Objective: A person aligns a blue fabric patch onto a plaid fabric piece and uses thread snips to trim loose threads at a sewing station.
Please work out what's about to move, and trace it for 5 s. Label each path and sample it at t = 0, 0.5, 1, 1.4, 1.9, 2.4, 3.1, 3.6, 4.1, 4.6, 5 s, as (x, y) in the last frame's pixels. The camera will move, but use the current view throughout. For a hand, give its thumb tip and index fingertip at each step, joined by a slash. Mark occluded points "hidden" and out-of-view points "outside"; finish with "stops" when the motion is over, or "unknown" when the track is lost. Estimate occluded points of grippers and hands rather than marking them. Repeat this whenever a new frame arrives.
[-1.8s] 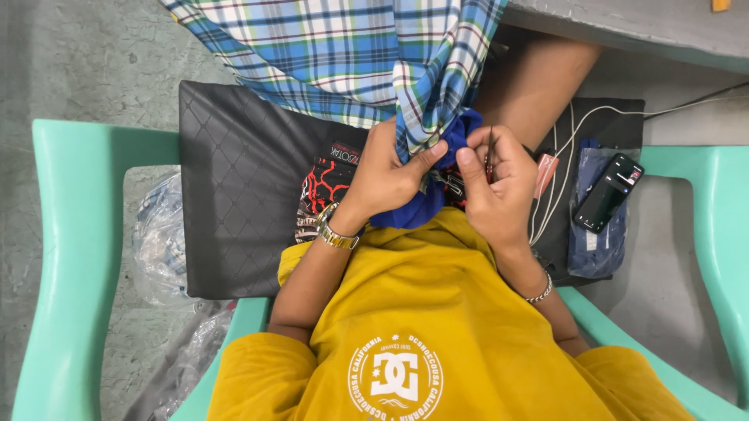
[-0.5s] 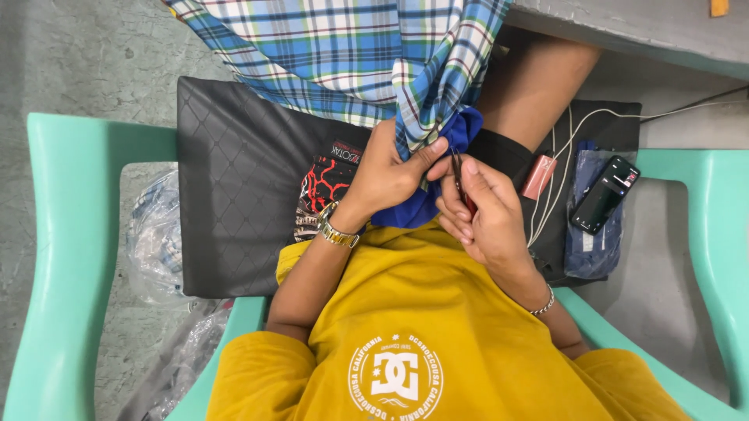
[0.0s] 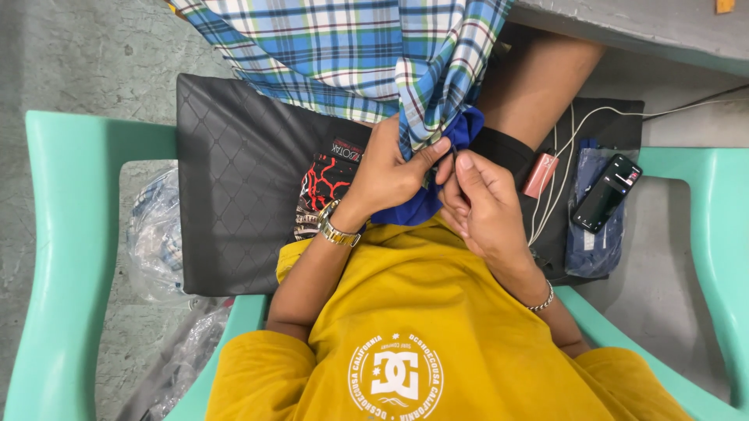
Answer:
blue and white plaid fabric: (363, 53) (363, 53) (363, 53) (365, 54) (364, 56) (364, 57) (374, 63) (370, 74) (367, 78) (372, 70) (367, 37)
blue fabric patch: (424, 191) (424, 191) (425, 191) (425, 188) (424, 188) (424, 190) (367, 168) (403, 186) (411, 196) (433, 197) (388, 209)
red-handled thread snips: (458, 173) (458, 174) (493, 154) (510, 157) (465, 180) (461, 174) (467, 196) hidden hidden hidden (474, 182)
left hand: (444, 141)/(443, 146) (440, 138)/(442, 137) (443, 142)/(448, 137) (441, 139)/(446, 137) (441, 140)/(446, 146) (449, 141)/(454, 145) (443, 186)/(437, 159) (467, 198)/(474, 165) (475, 209)/(481, 176) (404, 133)/(400, 157) (404, 123)/(407, 123)
right hand: (464, 156)/(435, 177) (465, 156)/(444, 183) (468, 141)/(471, 139) (503, 156)/(471, 157) (472, 163)/(433, 167) (466, 162)/(434, 170) (467, 163)/(455, 173) (480, 147)/(471, 164) (488, 143)/(478, 162) (504, 138)/(476, 179) (476, 151)/(456, 169)

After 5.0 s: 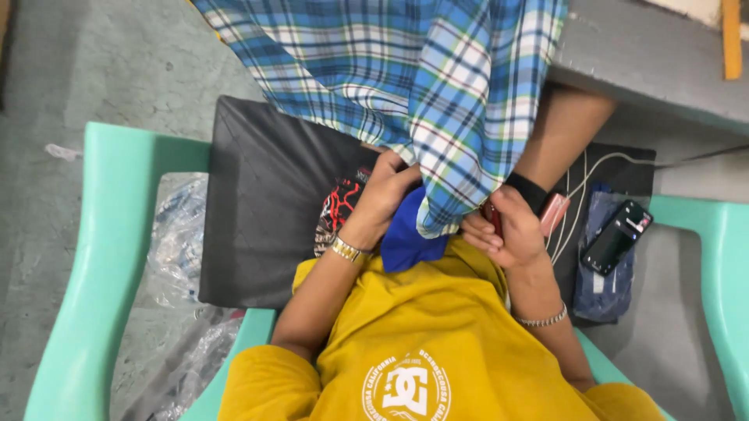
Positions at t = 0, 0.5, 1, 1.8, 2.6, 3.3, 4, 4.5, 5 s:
blue and white plaid fabric: (404, 80) (406, 65) (373, 83) (388, 80) (370, 37) (369, 72) (368, 101) (367, 108) (367, 110)
blue fabric patch: (410, 236) (425, 226) (453, 251) (447, 252) (434, 260) (435, 252) (417, 254) (411, 259) (411, 257)
red-handled thread snips: (494, 218) (555, 200) (630, 178) hidden hidden hidden (467, 217) (459, 214) (459, 213)
left hand: (431, 158)/(434, 158) (361, 132)/(334, 179) (449, 187)/(415, 208) (414, 215)/(415, 184) (420, 197)/(351, 234) (427, 203)/(403, 231) (430, 202)/(389, 241) (413, 205)/(377, 244) (415, 208)/(382, 242)
right hand: (498, 189)/(478, 204) (581, 174)/(572, 205) (625, 177)/(597, 175) (608, 225)/(640, 242) (606, 222)/(635, 246) (501, 202)/(493, 203) (451, 216)/(435, 227) (445, 215)/(431, 228) (442, 212)/(430, 227)

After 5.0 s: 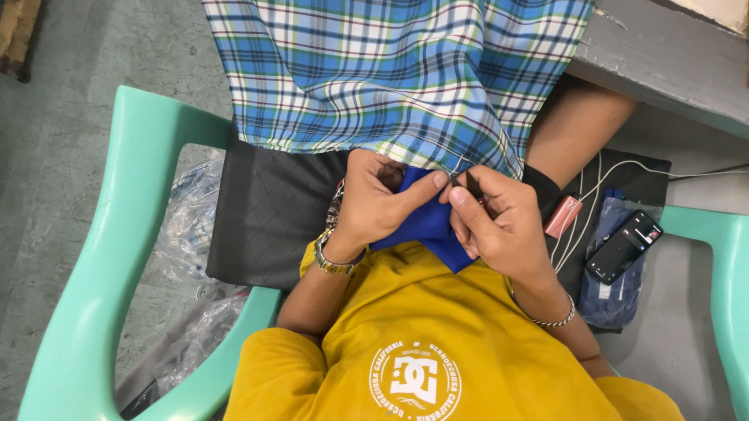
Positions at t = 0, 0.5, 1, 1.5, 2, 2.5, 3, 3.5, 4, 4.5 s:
blue and white plaid fabric: (396, 77) (398, 76) (395, 76) (394, 75) (394, 77) (396, 76) (398, 76) (412, 71) (434, 20) (426, 36)
blue fabric patch: (426, 225) (436, 225) (442, 223) (444, 225) (442, 226) (442, 223) (443, 226) (428, 215) (458, 206) (452, 205)
red-handled thread snips: (474, 191) (507, 197) (492, 173) (493, 191) (486, 191) (486, 191) (494, 195) (495, 191) (535, 224) (528, 231)
left hand: (434, 174)/(398, 210) (448, 185)/(415, 197) (449, 171)/(406, 203) (451, 171)/(406, 201) (449, 171)/(408, 201) (448, 172)/(409, 205) (444, 174)/(415, 198) (408, 151)/(415, 170) (412, 145)/(408, 157) (424, 153)/(411, 168)
right hand: (457, 189)/(445, 203) (466, 184)/(471, 181) (466, 162)/(463, 170) (483, 181)/(476, 171) (454, 185)/(463, 172) (458, 182)/(464, 173) (461, 189)/(465, 178) (444, 186)/(470, 169) (496, 208)/(504, 211) (496, 214)/(499, 216)

